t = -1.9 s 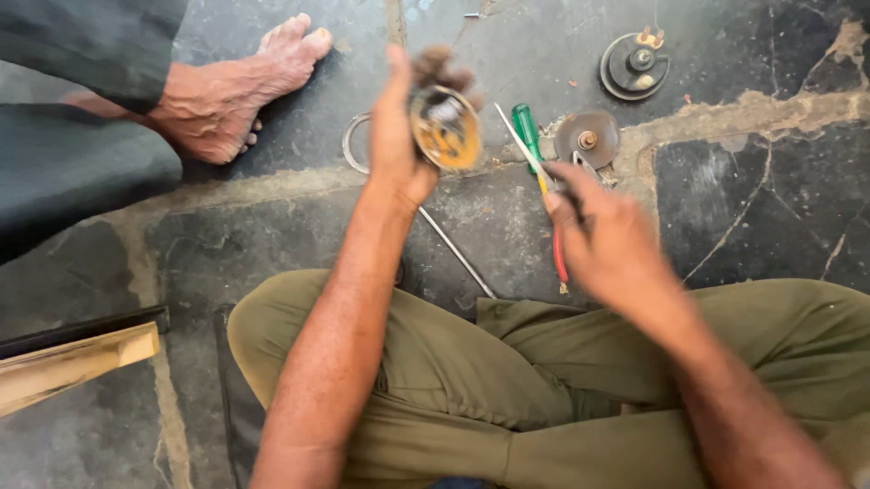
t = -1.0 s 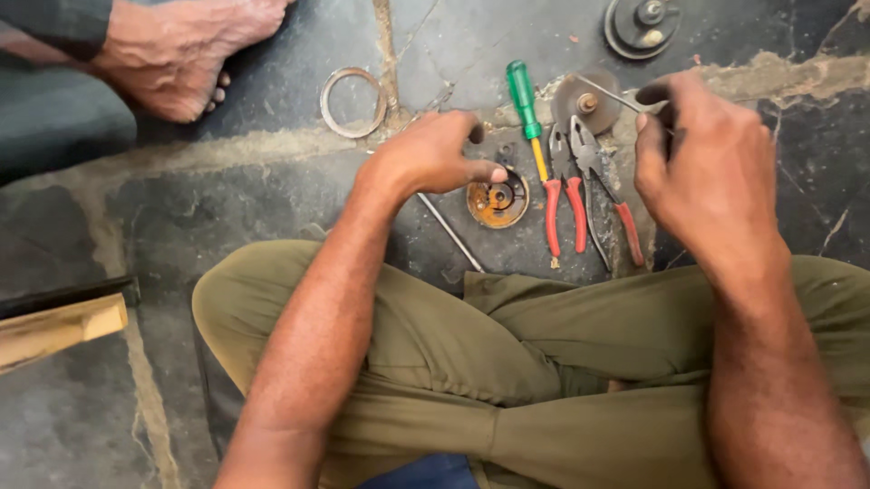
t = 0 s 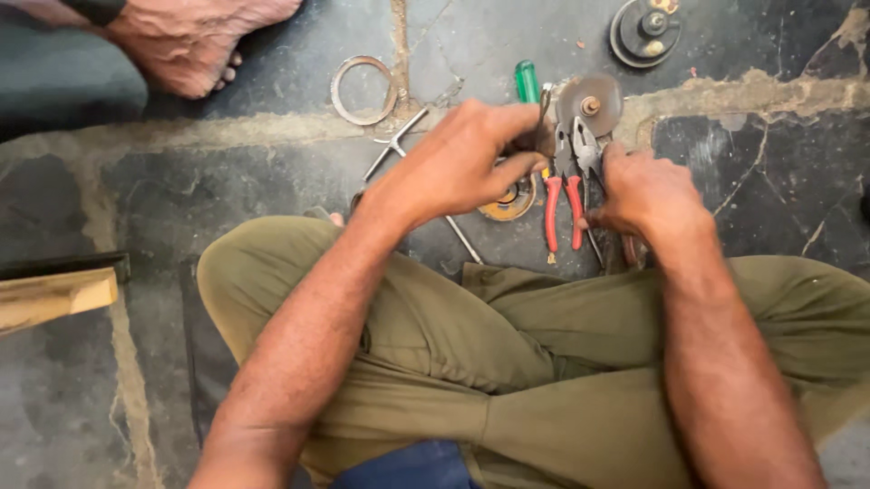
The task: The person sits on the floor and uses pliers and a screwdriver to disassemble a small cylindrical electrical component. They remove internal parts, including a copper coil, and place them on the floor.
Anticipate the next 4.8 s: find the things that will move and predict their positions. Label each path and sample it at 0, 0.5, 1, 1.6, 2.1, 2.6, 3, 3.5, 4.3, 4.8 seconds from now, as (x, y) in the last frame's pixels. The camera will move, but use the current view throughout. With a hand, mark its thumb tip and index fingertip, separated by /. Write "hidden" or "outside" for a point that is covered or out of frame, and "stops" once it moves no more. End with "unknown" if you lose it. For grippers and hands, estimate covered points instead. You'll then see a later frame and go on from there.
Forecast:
rusty round metal housing: (507, 198) (507, 198) (507, 198) (507, 198) (507, 198) (507, 198) (507, 198) (507, 198) (507, 198) (492, 184)
thin metal screwdriver shaft: (544, 107) (519, 141) (517, 133) (504, 97) (502, 97) (501, 113) (493, 119) (480, 99) (497, 125) (524, 157)
large pliers with one red grip and one bare handle: (591, 170) (594, 140) (615, 114) (665, 74) (655, 73) (573, 111) (488, 162) (554, 104) (537, 117) (517, 167)
left hand: (535, 160)/(534, 139) (502, 171)/(510, 156) (498, 161)/(507, 149) (492, 145)/(493, 137) (488, 142)/(488, 138) (488, 150)/(493, 139) (489, 149)/(491, 138) (478, 145)/(484, 139) (486, 162)/(490, 153) (489, 177)/(503, 169)
right hand: (585, 224)/(623, 163) (590, 240)/(626, 132) (620, 169)/(656, 137) (687, 113)/(647, 118) (677, 113)/(640, 119) (590, 186)/(607, 135) (544, 231)/(500, 152) (610, 196)/(595, 121) (593, 199)/(576, 131) (561, 235)/(532, 171)

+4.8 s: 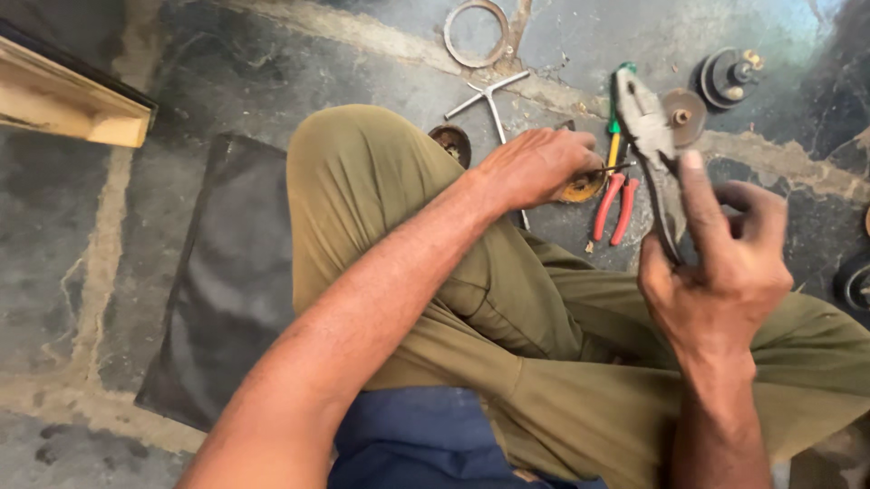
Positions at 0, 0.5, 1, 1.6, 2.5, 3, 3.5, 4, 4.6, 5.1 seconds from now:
rusty round metal housing: (579, 181) (582, 184) (589, 184) (584, 186) (584, 188) (577, 190) (573, 189) (565, 194) (599, 185) (615, 190)
thin metal screwdriver shaft: (610, 168) (605, 180) (612, 182) (607, 186) (614, 184) (618, 188) (621, 192) (578, 212) (657, 198) (650, 156)
large pliers with one red grip and one bare handle: (658, 160) (655, 195) (695, 204) (726, 245) (699, 165) (667, 167) stops
left hand: (569, 176)/(584, 174) (567, 181)/(589, 179) (564, 183)/(591, 182) (562, 188)/(592, 184) (579, 190)/(588, 186) (580, 204)/(598, 175) (553, 200)/(574, 164) (540, 201)/(567, 166) (577, 210)/(628, 147) (625, 176)/(637, 161)
right hand: (666, 233)/(692, 163) (664, 270)/(693, 207) (689, 282)/(745, 226) (681, 267)/(767, 223) (674, 220)/(717, 172) (635, 219)/(644, 174) (681, 191)/(691, 195) (624, 208)/(645, 206) (686, 231)/(688, 220) (658, 194)/(725, 151)

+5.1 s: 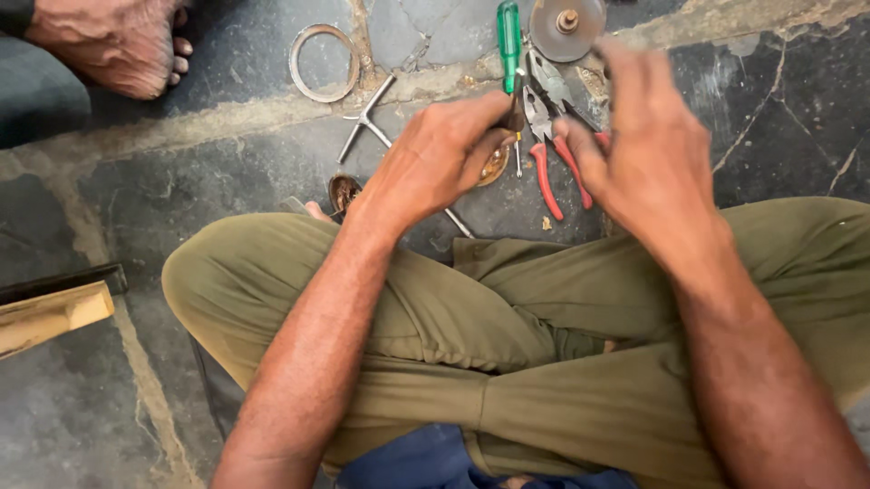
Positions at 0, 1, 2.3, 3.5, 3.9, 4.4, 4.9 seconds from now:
thin metal screwdriver shaft: (517, 98) (506, 119) (519, 121) (532, 120) (540, 112) (505, 105) (487, 75)
large pliers with one red grip and one bare handle: (559, 101) (562, 101) (561, 102) (579, 96) (666, 112) (674, 84) (670, 79)
left hand: (501, 134)/(502, 113) (488, 149)/(491, 128) (479, 146)/(502, 127) (488, 147)/(508, 129) (495, 147)/(507, 125) (482, 138)/(502, 114) (485, 129)/(491, 110)
right hand: (555, 132)/(605, 45) (570, 167)/(607, 105) (564, 165)/(605, 108) (573, 142)/(615, 104) (609, 173)/(663, 81) (649, 164)/(734, 63) (646, 163)/(717, 66)

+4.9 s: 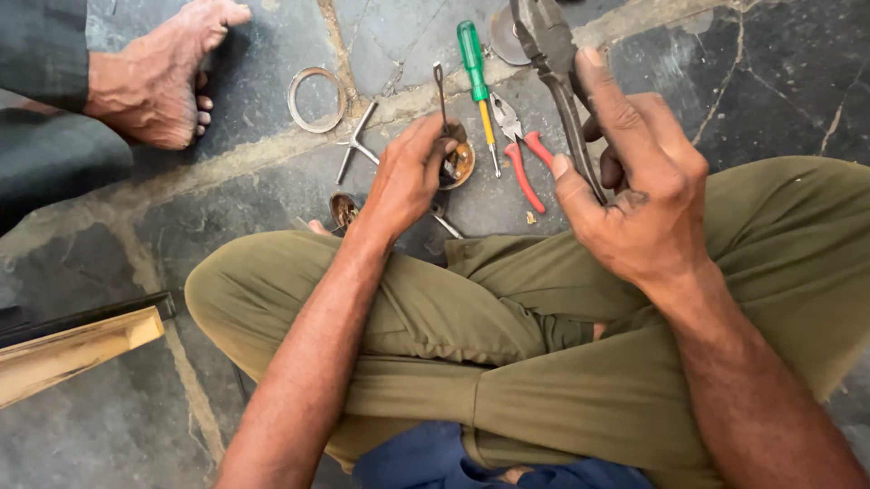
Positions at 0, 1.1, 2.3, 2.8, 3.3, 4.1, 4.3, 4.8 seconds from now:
rusty round metal housing: (454, 162) (452, 164) (451, 164) (437, 171) stops
thin metal screwdriver shaft: (442, 99) (462, 128) (456, 134) (460, 129) (422, 119) (436, 110) stops
large pliers with one red grip and one bare handle: (564, 84) (515, 123) (531, 119) (509, 108) (530, 95) stops
left hand: (448, 146)/(451, 129) (442, 160)/(459, 136) (433, 159)/(454, 140) (443, 147)/(442, 130) (437, 151)/(431, 119) (433, 147)/(439, 132) stops
right hand: (565, 160)/(591, 68) (535, 189)/(536, 107) (542, 189)/(543, 91) (532, 175)/(541, 81) (542, 160)/(564, 81) stops

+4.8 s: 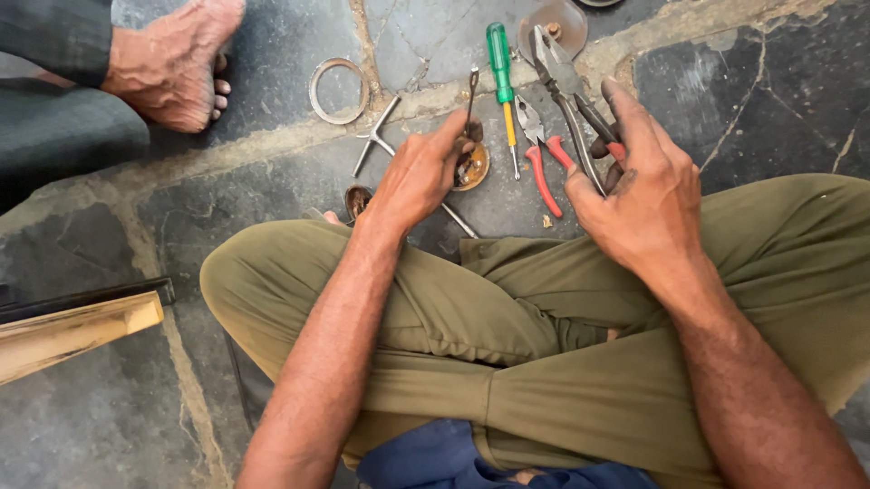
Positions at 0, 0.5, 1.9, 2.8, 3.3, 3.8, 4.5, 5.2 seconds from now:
thin metal screwdriver shaft: (472, 101) (472, 101) (488, 127) (467, 128) (468, 120) (464, 120) (437, 111) (440, 116)
large pliers with one red grip and one bare handle: (568, 99) (565, 98) (589, 97) (615, 95) (546, 117) (560, 114) (582, 92) (585, 91)
left hand: (460, 145)/(469, 125) (459, 146)/(467, 129) (455, 163)/(469, 147) (452, 153)/(462, 140) (451, 151)/(461, 138) (443, 153)/(457, 141) (449, 147)/(456, 131) (444, 154)/(453, 139)
right hand: (576, 166)/(612, 77) (575, 167)/(614, 79) (598, 183)/(629, 84) (602, 159)/(658, 67) (560, 181)/(578, 103) (568, 183)/(600, 99) (587, 166)/(608, 70) (587, 165)/(607, 65)

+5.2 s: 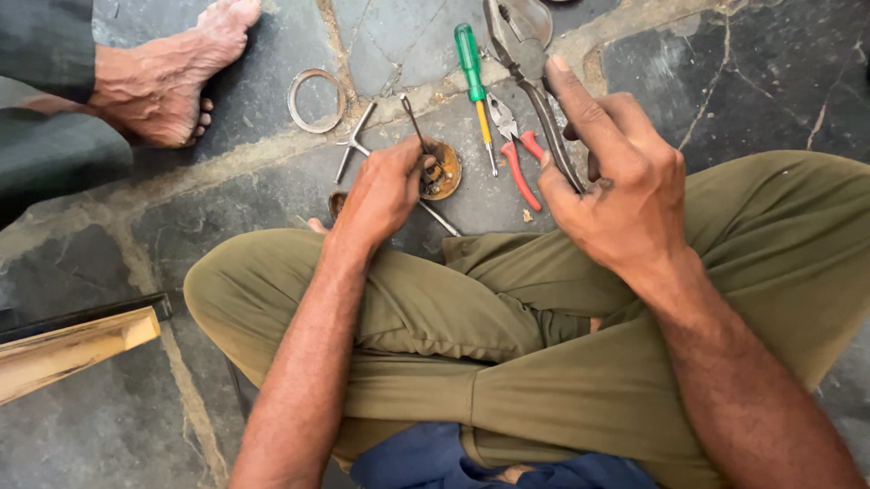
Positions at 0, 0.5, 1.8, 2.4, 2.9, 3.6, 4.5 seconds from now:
rusty round metal housing: (436, 170) (439, 172) (438, 168) (428, 193) (426, 193) (408, 107) (431, 123)
thin metal screwdriver shaft: (415, 125) (438, 129) (440, 122) (484, 139) (455, 165) hidden (507, 117)
large pliers with one red grip and one bare handle: (537, 92) (520, 103) (537, 74) (539, 94) (533, 111) stops
left hand: (421, 162)/(429, 147) (422, 166)/(433, 153) (422, 167)/(426, 156) (412, 169)/(426, 161) (410, 226)/(430, 159) (430, 143)/(380, 37) (362, 70)/(449, 82)
right hand: (553, 164)/(557, 66) (538, 172)/(555, 90) (517, 157)/(535, 74) (535, 142)/(562, 70) (497, 150)/(474, 106) (470, 128)/(481, 109) (458, 171)/(461, 134)

